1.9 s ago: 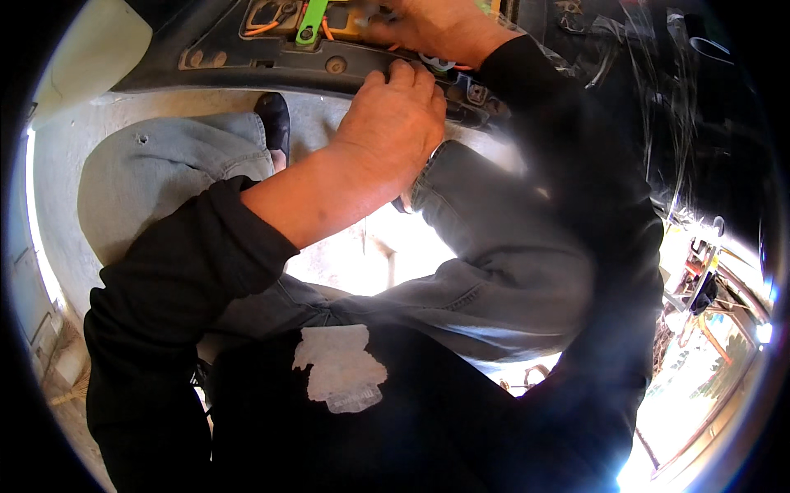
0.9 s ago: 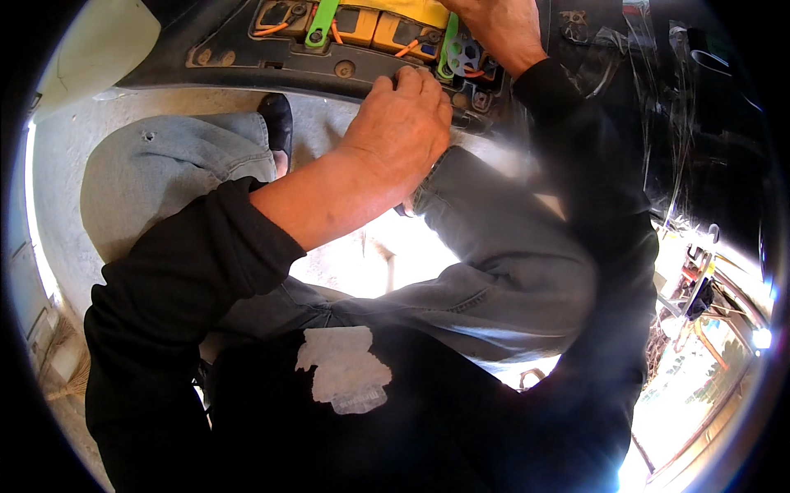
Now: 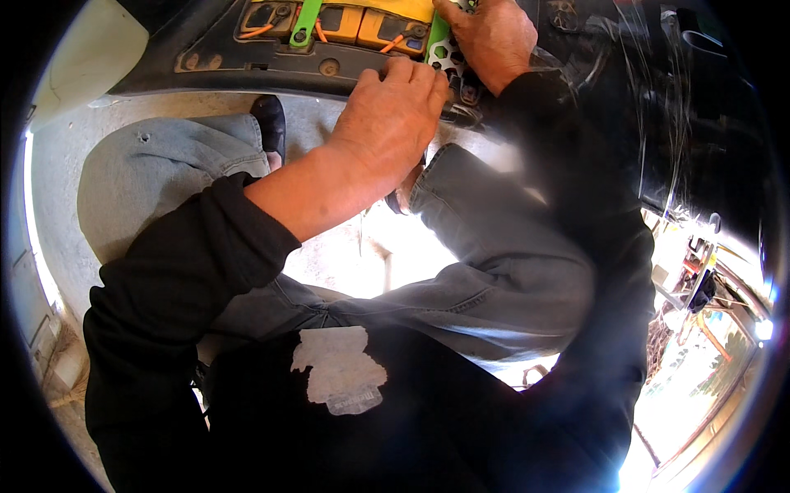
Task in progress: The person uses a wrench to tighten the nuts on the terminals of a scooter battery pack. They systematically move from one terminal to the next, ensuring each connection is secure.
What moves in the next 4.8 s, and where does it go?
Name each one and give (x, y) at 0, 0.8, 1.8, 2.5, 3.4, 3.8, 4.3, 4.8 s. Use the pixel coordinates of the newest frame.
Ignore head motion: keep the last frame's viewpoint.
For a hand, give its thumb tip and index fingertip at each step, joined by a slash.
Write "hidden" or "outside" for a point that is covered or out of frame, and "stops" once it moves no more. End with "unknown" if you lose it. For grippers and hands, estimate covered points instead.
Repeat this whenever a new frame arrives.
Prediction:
silver multi-hole wrench: (451, 44) (435, 40) (431, 40) (422, 51) (362, 25) (449, 42) (458, 35) (449, 42)
left hand: (407, 116)/(435, 73) (408, 119)/(431, 76) (406, 115)/(432, 71) (404, 127)/(425, 80) (404, 128)/(418, 92) (406, 147)/(422, 88) (409, 117)/(434, 74) (406, 117)/(430, 73)
right hand: (446, 3)/outside outside outside (379, 12)/outside (362, 30)/(352, 8) outside outside (443, 5)/(470, 1)

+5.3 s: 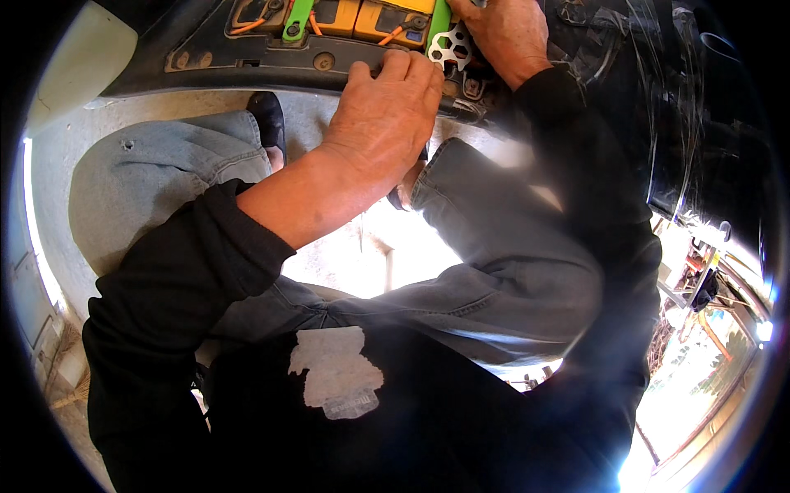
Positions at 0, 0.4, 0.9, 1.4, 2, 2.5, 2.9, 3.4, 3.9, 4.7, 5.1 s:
silver multi-hole wrench: (454, 39) (455, 40) (449, 34) (434, 33) (438, 32) (422, 46) (440, 42) (457, 39) (453, 37) (438, 37) (429, 38)
right hand: outside (461, 2)/outside outside outside outside (363, 7)/outside outside outside outside outside outside

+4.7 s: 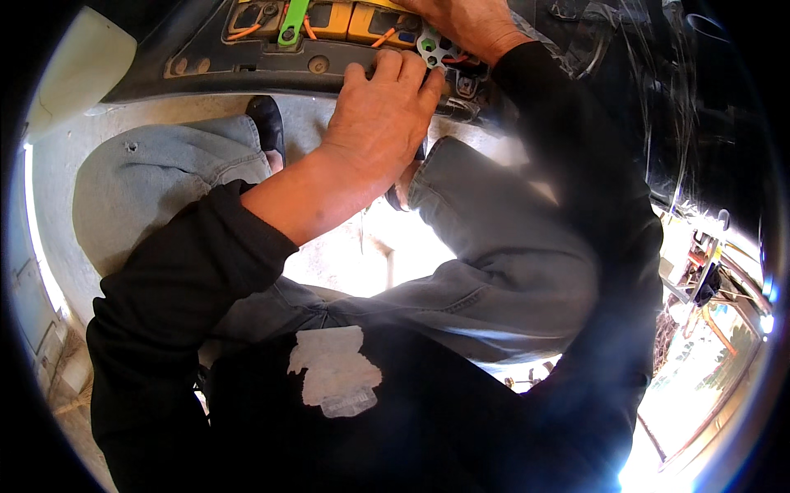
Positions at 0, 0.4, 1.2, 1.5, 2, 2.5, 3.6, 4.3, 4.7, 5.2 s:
silver multi-hole wrench: (428, 38) (420, 39) (452, 8) (473, 17) (474, 29) (475, 46) outside outside outside outside
left hand: (404, 119)/(431, 70) (403, 109)/(433, 65) (399, 118)/(413, 69) (405, 131)/(411, 87) (492, 45)/(498, 111) outside (533, 139)/(545, 102) (506, 152)/(522, 113) (498, 152)/(511, 121) (492, 153)/(503, 121)
right hand: outside (375, 1)/outside outside outside (569, 90)/(629, 45) (509, 55)/(483, 53) outside outside outside outside

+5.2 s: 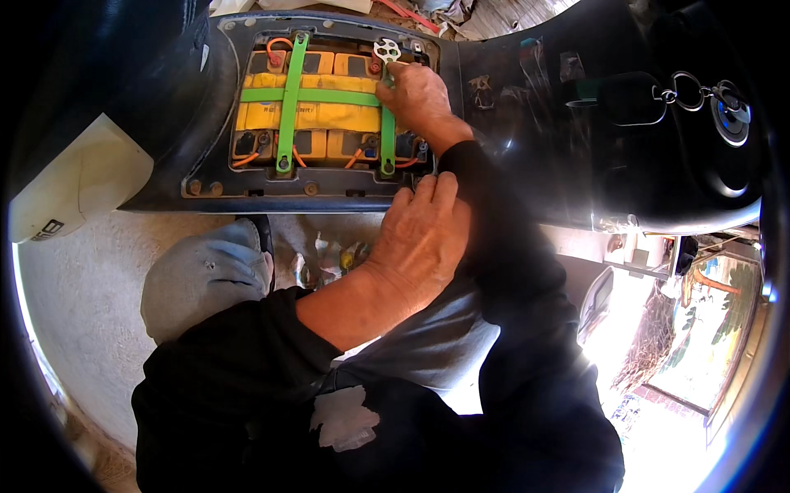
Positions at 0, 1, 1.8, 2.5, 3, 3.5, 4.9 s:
silver multi-hole wrench: (386, 62) (393, 60) (385, 58) (395, 62) (385, 58) (379, 51) (376, 43)
left hand: (448, 233)/(452, 208) (446, 232)/(450, 210) (446, 234)/(444, 211) (446, 228)/(448, 210) (447, 230)/(443, 207) (427, 215)/(425, 189) (409, 183)/(414, 167)
right hand: (374, 88)/(383, 66) (392, 88)/(401, 83) (369, 82)/(382, 79) (390, 89)/(400, 83) (367, 81)/(379, 79) (349, 71)/(366, 78) (324, 63)/(347, 57)

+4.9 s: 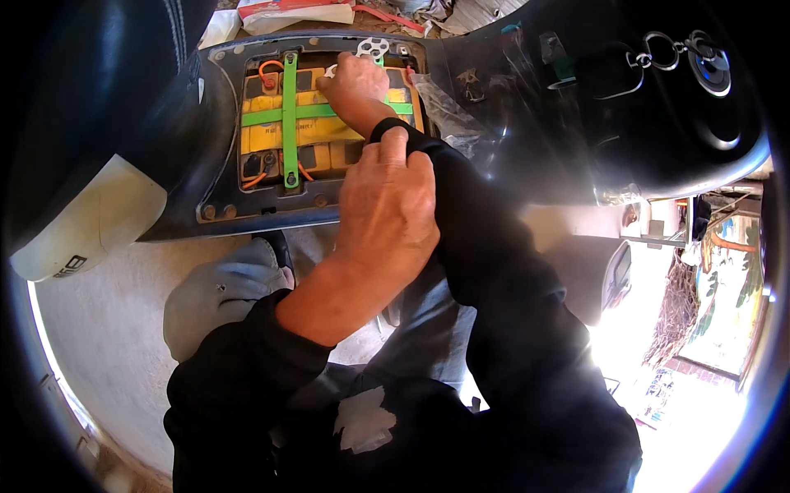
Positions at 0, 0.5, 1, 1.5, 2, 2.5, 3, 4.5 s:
silver multi-hole wrench: (363, 53) (367, 74) (385, 72) (392, 73) (395, 72) (413, 67) (393, 72) (382, 74)
left hand: (412, 184)/(414, 168) (447, 205)/(439, 185) (451, 209)/(445, 191) (452, 214)/(444, 193) (453, 214)/(443, 193) (452, 213)/(445, 193) (453, 213)/(445, 193) (451, 197)/(444, 177)
right hand: (316, 80)/(338, 71) (359, 103)/(369, 83) (394, 101)/(389, 82) (410, 103)/(398, 76) (417, 96)/(401, 74) (411, 69)/(413, 66) (403, 78)/(399, 82) (390, 84)/(376, 93)

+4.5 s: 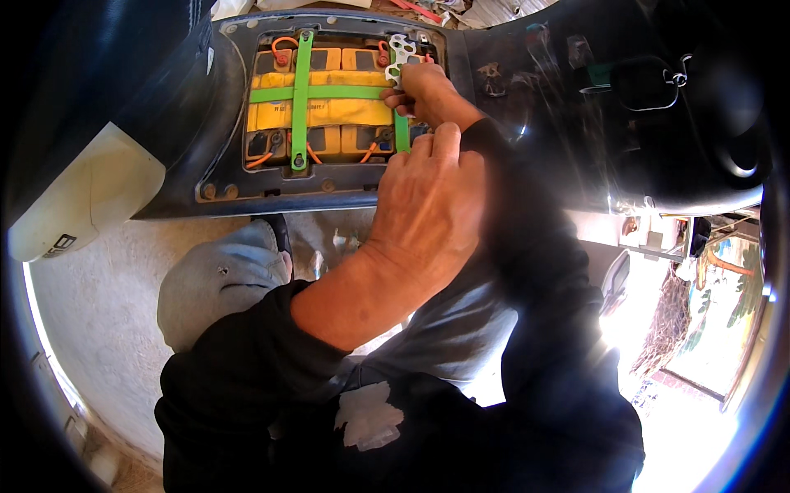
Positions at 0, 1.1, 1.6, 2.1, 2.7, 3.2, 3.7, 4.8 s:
silver multi-hole wrench: (399, 59) (365, 40) (374, 41) (369, 44) (393, 60) (395, 64) (399, 59) (417, 56)
left hand: (467, 191)/(462, 170) (451, 164)/(447, 150) (447, 154)/(442, 141) (448, 157)/(436, 144) (469, 183)/(458, 163) (467, 189)/(459, 169) (468, 184)/(461, 170) (468, 182)/(460, 172)
right hand: (406, 70)/(390, 78) (354, 40)/(342, 45) (361, 49)/(350, 49) (357, 52)/(348, 53) (390, 75)/(389, 81) (395, 73)/(408, 95) (376, 77)/(409, 73) (412, 77)/(433, 77)

